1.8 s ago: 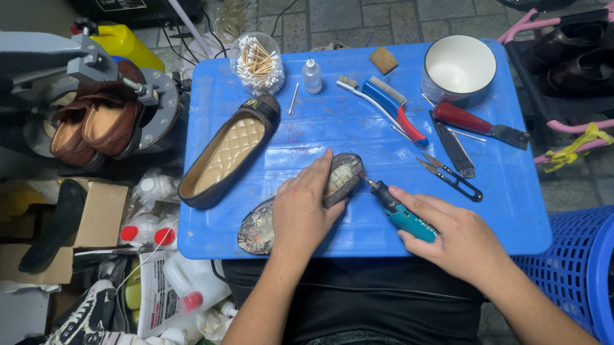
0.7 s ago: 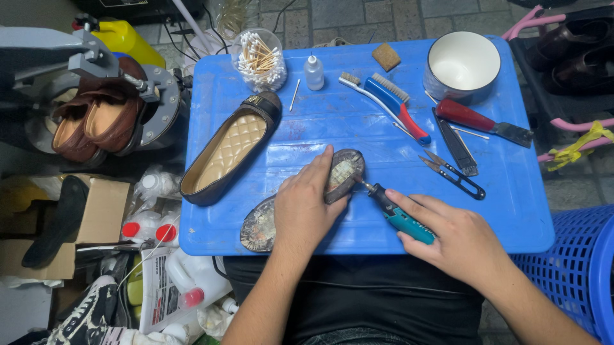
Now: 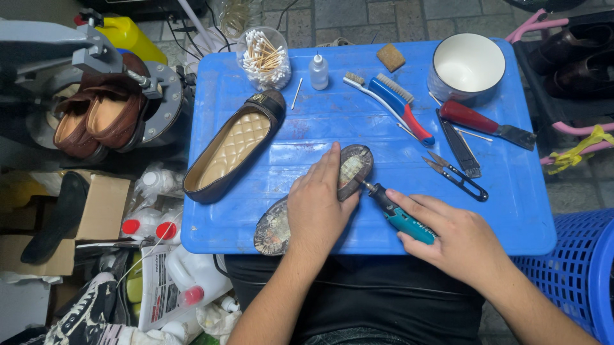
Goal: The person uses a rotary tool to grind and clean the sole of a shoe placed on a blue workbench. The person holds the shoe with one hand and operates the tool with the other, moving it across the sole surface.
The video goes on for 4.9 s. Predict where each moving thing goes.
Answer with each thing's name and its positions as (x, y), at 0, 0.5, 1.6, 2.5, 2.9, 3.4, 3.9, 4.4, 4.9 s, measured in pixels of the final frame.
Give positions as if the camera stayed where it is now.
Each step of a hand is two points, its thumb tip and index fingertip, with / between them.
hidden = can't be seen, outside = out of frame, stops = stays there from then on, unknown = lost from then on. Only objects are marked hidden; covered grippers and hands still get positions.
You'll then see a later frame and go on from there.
upturned brown flat shoe with worn sole: (313, 200) (319, 195) (335, 175) stops
teal and black rotary tool: (404, 218) (410, 218) (396, 208) (393, 214) (395, 208) (403, 209) (400, 212) (393, 220) (389, 226)
left hand: (356, 198)/(332, 142) (335, 226)/(297, 165) (343, 205)/(307, 166) stops
right hand: (398, 240)/(387, 189) (408, 242)/(400, 190) (397, 232)/(382, 179) (394, 237)/(375, 186) (392, 230)/(380, 178) (397, 231)/(386, 178) (393, 234)/(384, 183) (395, 244)/(375, 191) (392, 248)/(369, 198)

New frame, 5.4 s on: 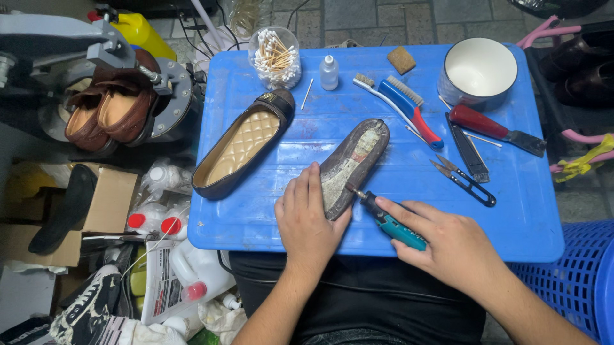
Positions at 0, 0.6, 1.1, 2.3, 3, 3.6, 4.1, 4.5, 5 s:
upturned brown flat shoe with worn sole: (343, 173) (344, 173) (344, 173) (344, 173) (342, 175) (351, 158) stops
teal and black rotary tool: (394, 225) (400, 219) (390, 231) (390, 231) (411, 219) (406, 211) (397, 213) (394, 216) (393, 218)
left hand: (350, 204)/(312, 164) (350, 203)/(312, 163) (349, 206)/(312, 164) (350, 205)/(312, 163) (340, 220)/(296, 170) (351, 214)/(317, 157) stops
right hand: (395, 247)/(375, 196) (398, 241)/(381, 190) (392, 255)/(368, 205) (389, 253)/(371, 201) (404, 244)/(398, 182) (397, 230)/(398, 183) (390, 231)/(388, 184) (389, 234)/(387, 189) (389, 236)/(386, 190)

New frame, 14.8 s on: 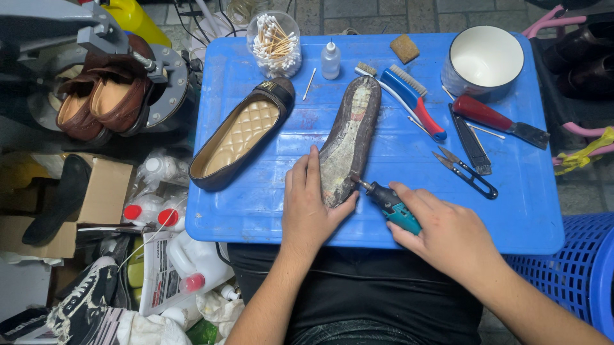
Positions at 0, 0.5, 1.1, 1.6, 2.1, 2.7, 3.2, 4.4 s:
teal and black rotary tool: (398, 211) (402, 206) (398, 213) (402, 205) (407, 193) (405, 198) (401, 207) (410, 206)
left hand: (355, 196)/(311, 146) (354, 197)/(311, 144) (355, 197)/(312, 146) (354, 198)/(313, 145) (354, 198)/(313, 145) (354, 198)/(313, 144) (355, 198)/(313, 145) (362, 204)/(325, 151)
right hand: (391, 229)/(393, 185) (392, 226)/(394, 178) (390, 231)/(389, 185) (392, 224)/(392, 178) (398, 213)/(400, 166) (397, 218)/(397, 172) (393, 226)/(392, 179) (398, 225)/(399, 178)

